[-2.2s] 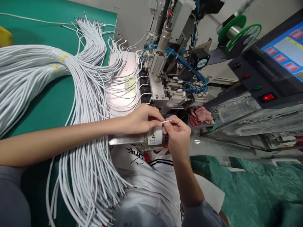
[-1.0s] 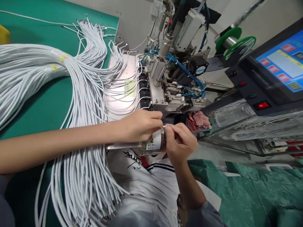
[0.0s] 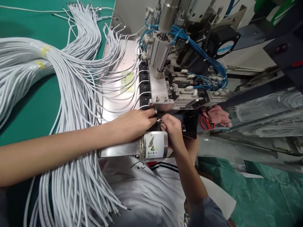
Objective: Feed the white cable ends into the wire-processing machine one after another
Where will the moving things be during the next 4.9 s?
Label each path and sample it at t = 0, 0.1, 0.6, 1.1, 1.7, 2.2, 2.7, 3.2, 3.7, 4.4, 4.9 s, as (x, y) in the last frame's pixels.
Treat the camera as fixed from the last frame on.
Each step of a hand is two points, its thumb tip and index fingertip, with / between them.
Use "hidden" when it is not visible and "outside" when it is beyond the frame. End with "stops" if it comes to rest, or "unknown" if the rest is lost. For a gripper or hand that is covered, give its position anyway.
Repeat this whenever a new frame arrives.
white cable: (159, 120) (160, 120) (158, 120) hidden hidden (144, 106) stops
white cable: hidden hidden hidden hidden (99, 158) (128, 157) (170, 156) (168, 147) (168, 152) (164, 148) (163, 141)
left hand: (148, 124)/(151, 124) (148, 124)/(155, 123) (144, 123)/(149, 123) (134, 109)/(138, 113) (144, 118)/(146, 124) (169, 176)/(165, 170) (167, 156)/(164, 162) (162, 149)/(166, 156) (168, 159)/(159, 158) (160, 149)/(155, 154) (155, 137)/(152, 145)
right hand: (161, 116)/(164, 124) (161, 116)/(164, 124) (162, 116)/(162, 124) (161, 152)/(155, 157) (98, 161)/(96, 166) (165, 163)/(169, 161) (188, 158)/(173, 154) (168, 146)/(166, 147) (169, 150)/(164, 154) (165, 148)/(161, 150) (166, 142)/(161, 147)

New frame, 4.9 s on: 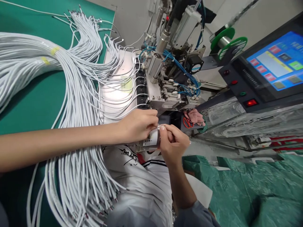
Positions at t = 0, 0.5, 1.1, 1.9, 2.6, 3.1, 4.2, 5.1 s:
white cable: (159, 127) (161, 123) (159, 123) (155, 116) (155, 116) (154, 116) hidden (142, 104)
white cable: hidden hidden hidden hidden hidden hidden (106, 147) (164, 130)
left hand: (153, 125)/(151, 130) (157, 125)/(153, 129) (156, 123)/(155, 129) (147, 118)/(152, 117) (145, 118)/(151, 116) (146, 118)/(151, 117) (141, 108)/(143, 112) (163, 133)/(163, 136)
right hand: (162, 127)/(158, 131) (163, 124)/(158, 128) (163, 117)/(158, 121) (157, 112)/(158, 120) (159, 112)/(156, 120) (157, 111)/(156, 119) (101, 153)/(106, 158) (167, 129)/(172, 126)

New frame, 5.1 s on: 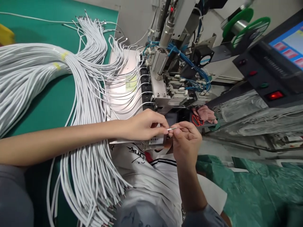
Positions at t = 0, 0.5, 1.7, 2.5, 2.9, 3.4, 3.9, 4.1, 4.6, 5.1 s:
white cable: (170, 129) (169, 122) (166, 123) (161, 113) stops
left hand: (169, 131)/(169, 135) (166, 124)/(166, 128) (166, 125)/(161, 132) (152, 116)/(156, 115) (151, 116)/(156, 115) (150, 115)/(151, 119) (151, 115)/(151, 119) (149, 116)/(151, 119) stops
right hand: (174, 127)/(179, 125) (172, 124)/(168, 125) (172, 117)/(167, 124) (161, 112)/(164, 119) (161, 109)/(162, 117) (163, 110)/(162, 116) (162, 110)/(162, 115) (164, 113)/(163, 112) (162, 109)/(162, 116) (163, 111)/(162, 115)

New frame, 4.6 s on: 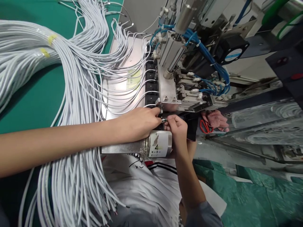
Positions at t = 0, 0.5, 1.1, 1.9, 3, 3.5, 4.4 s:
white cable: (164, 120) (163, 120) (163, 120) (160, 120) (150, 105) stops
white cable: hidden hidden hidden hidden hidden (182, 156) (179, 143)
left hand: (150, 123)/(151, 126) (150, 123)/(151, 126) (151, 123)/(153, 124) (143, 122)/(146, 123) (176, 163)/(165, 158) (175, 149)/(176, 155) (173, 140)/(172, 144)
right hand: (167, 114)/(166, 122) (168, 116)/(167, 121) (172, 117)/(166, 119) (166, 115)/(167, 124) (151, 159)/(148, 162) (182, 149)/(178, 146) (182, 144)/(177, 140)

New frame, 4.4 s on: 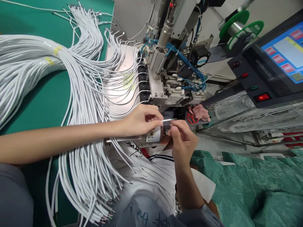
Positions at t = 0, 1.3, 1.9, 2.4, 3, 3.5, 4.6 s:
white cable: (166, 120) (163, 120) (156, 112) (157, 112) (150, 106) (144, 100) (144, 100)
white cable: hidden hidden hidden hidden hidden (127, 145) (166, 130)
left hand: (163, 122)/(163, 125) (155, 119)/(157, 124) (148, 113)/(149, 117) (149, 115)/(153, 114) (138, 106)/(141, 111) (161, 132)/(155, 137) (162, 131)/(163, 138)
right hand: (169, 124)/(166, 122) (166, 118)/(164, 127) (162, 109)/(160, 117) (159, 108)/(160, 116) (169, 120)/(163, 125) (129, 147)/(130, 152) (168, 131)/(168, 127)

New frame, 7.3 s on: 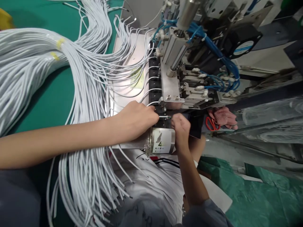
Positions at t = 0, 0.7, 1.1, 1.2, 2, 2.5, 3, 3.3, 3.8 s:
white cable: (163, 117) (154, 103) stops
white cable: hidden (175, 160) (183, 153) (184, 156) (180, 150) (179, 146) (176, 139) (176, 138) (168, 118)
left hand: (147, 119)/(147, 122) (178, 170)/(175, 160) (177, 155)/(177, 157) (179, 158)/(177, 159) (174, 150)/(174, 159) (177, 151)/(175, 157) (172, 141)/(169, 147) (175, 141)/(170, 146) (162, 120)/(161, 122)
right hand: (178, 114)/(177, 124) (172, 163)/(173, 165) (202, 157)/(189, 153) (199, 158)/(187, 154) (183, 150)/(178, 149) (182, 144)/(176, 144) (179, 139)/(174, 144) (183, 136)/(176, 140) (173, 116)/(173, 125)

